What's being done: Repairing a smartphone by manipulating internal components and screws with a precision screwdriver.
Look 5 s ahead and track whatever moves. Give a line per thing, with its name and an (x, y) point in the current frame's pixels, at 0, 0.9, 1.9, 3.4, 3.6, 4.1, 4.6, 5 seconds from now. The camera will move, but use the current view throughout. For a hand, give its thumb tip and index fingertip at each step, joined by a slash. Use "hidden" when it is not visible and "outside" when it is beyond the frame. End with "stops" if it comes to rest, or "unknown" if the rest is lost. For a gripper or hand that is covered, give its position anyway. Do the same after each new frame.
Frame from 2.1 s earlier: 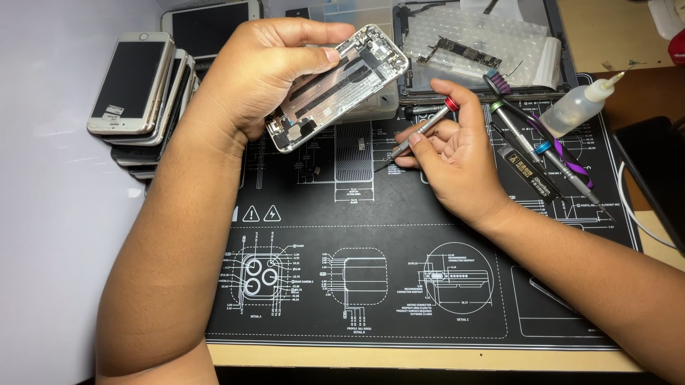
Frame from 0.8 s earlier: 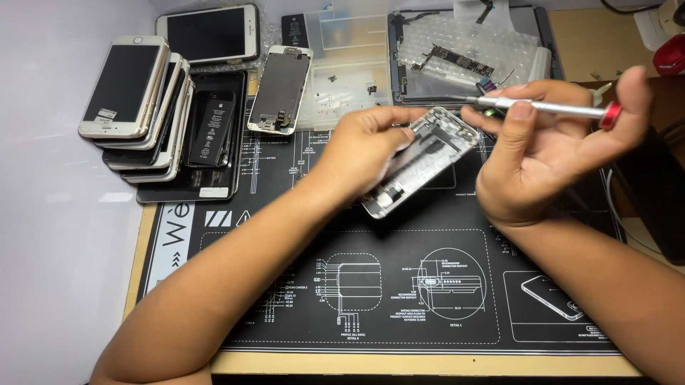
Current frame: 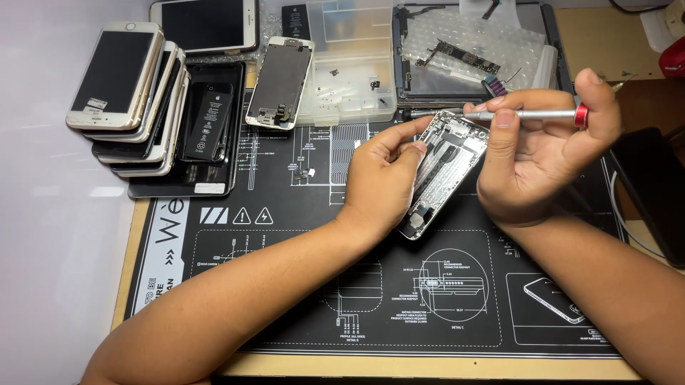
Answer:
open silver smartphone housing: (442, 174) (440, 174) (435, 173) stops
silver precision screwdriver with red cap: (517, 114) (511, 121) (495, 127) (486, 130) (477, 134) (480, 132) (478, 131) (472, 134)
left hand: (421, 144)/(433, 120) (420, 144)/(434, 121) (421, 143)/(432, 121) (415, 122)/(423, 149) stops
right hand: (507, 110)/(586, 77) (502, 111)/(566, 87) (477, 121)/(535, 107) (481, 132)/(529, 112) (474, 133)/(514, 123) (478, 133)/(520, 118) (484, 129)/(513, 115) (474, 127)/(502, 124)

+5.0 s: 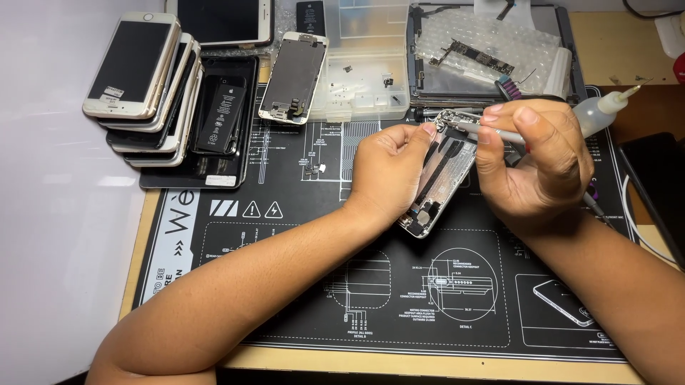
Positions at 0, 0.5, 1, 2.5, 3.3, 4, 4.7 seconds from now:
open silver smartphone housing: (442, 173) (442, 172) (445, 172) (327, 35) (324, 34) (347, 44) (407, 83)
silver precision screwdriver with red cap: (490, 132) (491, 129) (496, 127) (435, 135) (398, 143) (421, 141) (435, 151)
left hand: (430, 125)/(437, 147) (430, 124)/(437, 146) (432, 126)/(436, 155) outside/(325, 12) (306, 4)/(278, 28) (326, 17)/(341, 16) (374, 59)/(388, 28)
right hand: (491, 124)/(522, 121) (485, 124)/(526, 115) (498, 128)/(542, 107) (426, 136)/(453, 83) (401, 144)/(411, 110) (425, 134)/(449, 83) (439, 139)/(454, 95)

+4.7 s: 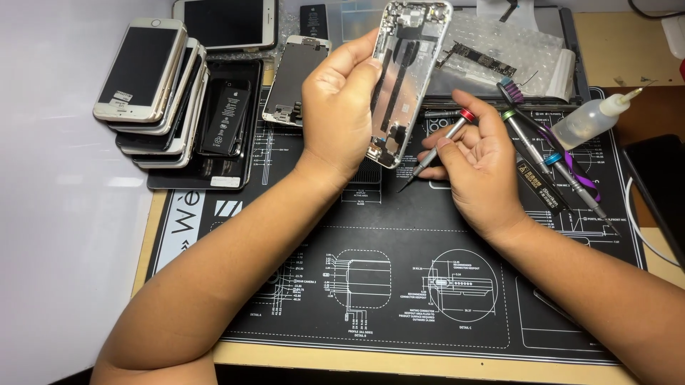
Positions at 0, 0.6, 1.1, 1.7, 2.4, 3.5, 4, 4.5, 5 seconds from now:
open silver smartphone housing: (407, 83) (401, 96) (469, 150) (478, 329) (476, 320) stops
silver precision screwdriver with red cap: (436, 151) (442, 151) (442, 149) (443, 145) (447, 142) (434, 155) (438, 179) (446, 171) (463, 152)
left hand: (374, 60)/(388, 30) (371, 84)/(374, 53) (436, 129)/(448, 95) (489, 285)/(523, 298) (486, 281)/(518, 294) (485, 281)/(519, 293) (488, 281)/(517, 294) (484, 281)/(516, 296) (485, 280)/(519, 291)
right hand: (440, 139)/(454, 95) (439, 139)/(464, 89) (464, 131)/(464, 123) (437, 131)/(463, 93) (440, 127)/(467, 93) (420, 160)/(425, 137) (414, 176)/(408, 177) (432, 180)/(414, 177) (433, 152)/(433, 130)

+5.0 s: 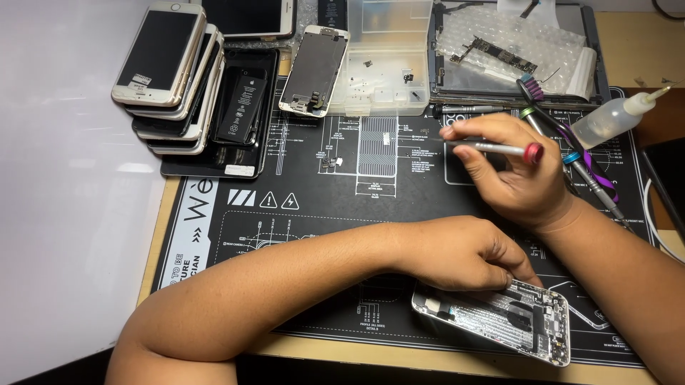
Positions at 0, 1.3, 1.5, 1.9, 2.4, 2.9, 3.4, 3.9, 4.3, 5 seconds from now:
silver precision screwdriver with red cap: (489, 148) (410, 138) (404, 142) (403, 144) (409, 142) (411, 141) (418, 137) (435, 128) (436, 127) (440, 125)
right hand: (457, 147)/(460, 124) (412, 146)/(418, 127) (406, 151)/(412, 137) (405, 152)/(409, 137) (410, 150)/(415, 135) (413, 148)/(419, 134) (421, 142)/(434, 100) (434, 126)/(460, 73) (436, 123)/(460, 71) (440, 121)/(468, 69)

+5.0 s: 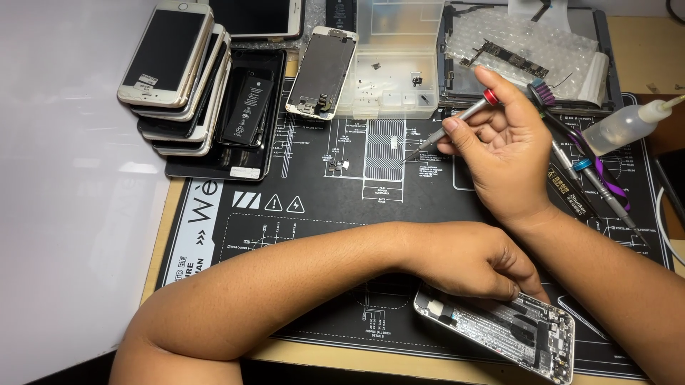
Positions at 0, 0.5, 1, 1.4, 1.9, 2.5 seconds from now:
open silver smartphone housing: (495, 329) (530, 261) (490, 155) (484, 151) stops
silver precision screwdriver with red cap: (449, 128) (617, 48) (650, 74) (563, 116) (559, 111) (551, 111)
left hand: (509, 292)/(543, 308) (527, 229)/(562, 220) (458, 131)/(476, 101) (451, 126)/(466, 95) stops
right hand: (449, 125)/(479, 72) (623, 32)/(636, 39) (679, 65)/(675, 57) (555, 111)/outside (551, 106)/(653, 78) (541, 109)/(639, 81)

